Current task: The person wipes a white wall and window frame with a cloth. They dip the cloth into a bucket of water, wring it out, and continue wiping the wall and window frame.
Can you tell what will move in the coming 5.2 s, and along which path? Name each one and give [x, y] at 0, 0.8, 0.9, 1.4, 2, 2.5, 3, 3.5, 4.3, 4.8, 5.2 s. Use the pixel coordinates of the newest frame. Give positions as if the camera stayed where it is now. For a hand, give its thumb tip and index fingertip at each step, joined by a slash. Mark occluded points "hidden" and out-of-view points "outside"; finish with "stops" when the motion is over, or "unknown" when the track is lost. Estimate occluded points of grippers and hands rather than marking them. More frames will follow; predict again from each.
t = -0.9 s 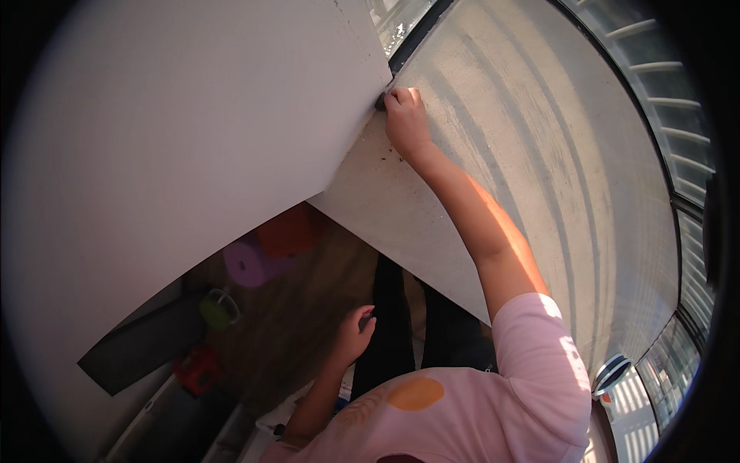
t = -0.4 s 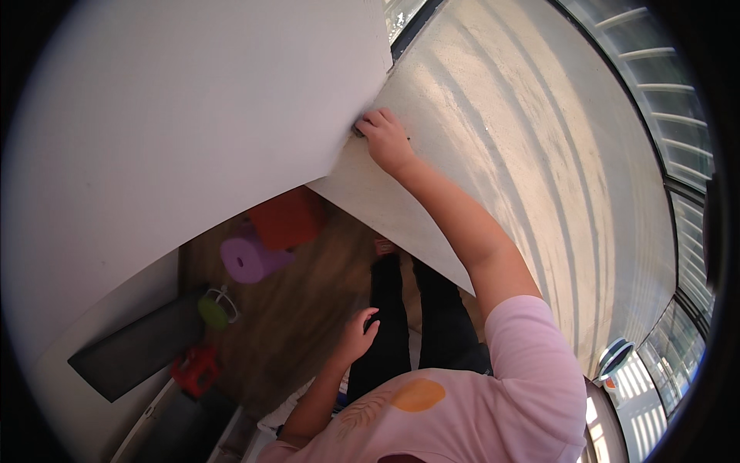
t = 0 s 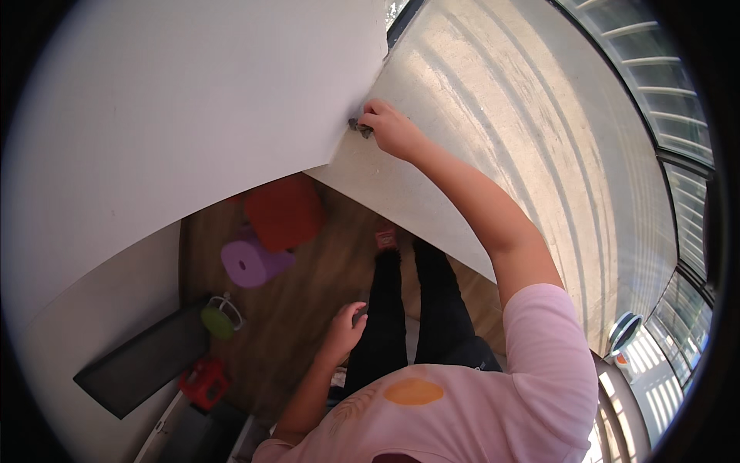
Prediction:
gray cleaning cloth: [361, 125] [397, 76] [378, 143] [434, 147] [378, 89] [370, 199] [386, 193] [539, 263] [578, 273] [571, 295] [563, 250]
left hand: [365, 316]/[363, 304] [357, 311]/[356, 299] [354, 312]/[352, 300] [365, 315]/[363, 303] [361, 317]/[359, 305] [352, 320]/[350, 308] [343, 323]/[341, 311] [394, 320]/[394, 309] [434, 317]/[437, 304] [457, 311]/[459, 299] [515, 344]/[515, 333]
right hand: [376, 129]/[364, 127] [406, 89]/[394, 83] [393, 148]/[380, 144] [440, 139]/[438, 127] [388, 94]/[379, 89] [383, 206]/[374, 203] [397, 198]/[388, 197] [539, 266]/[538, 264] [575, 278]/[580, 272] [567, 301]/[573, 295] [559, 259]/[560, 256]

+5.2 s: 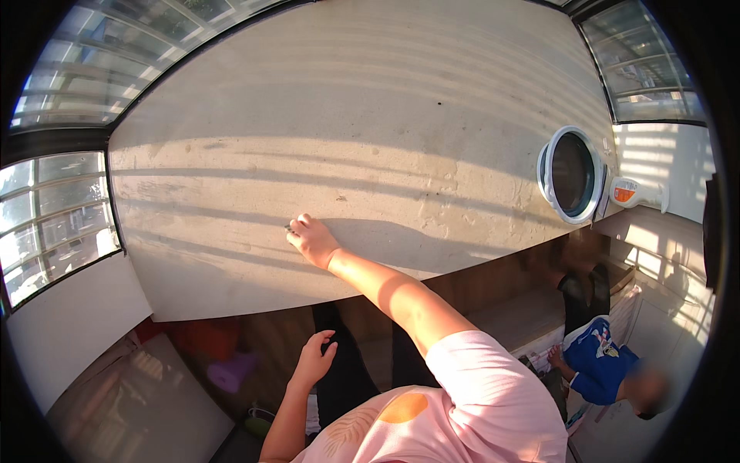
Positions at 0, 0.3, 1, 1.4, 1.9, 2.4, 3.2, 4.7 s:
gray cleaning cloth: [291, 228] [407, 158] [486, 186] [552, 198] [598, 243] [576, 237] [592, 245] hidden
white spray bottle with orange label: [634, 193] [634, 193] [634, 193] [634, 193] [634, 193] [634, 193] [634, 193] [643, 241]
left hand: [335, 345]/[332, 332] [363, 349]/[359, 338] [398, 287]/[399, 276] [487, 277]/[485, 263] [528, 257]/[526, 246] [582, 223]/[575, 219] [590, 208]/[583, 208] [589, 212]/[582, 204]
right hand: [298, 237]/[295, 235] [419, 160]/[409, 153] [485, 178]/[480, 172] [559, 189]/[549, 183] [604, 227]/[598, 233] [576, 229]/[576, 232] [591, 238]/[585, 238] [645, 253]/[646, 246]

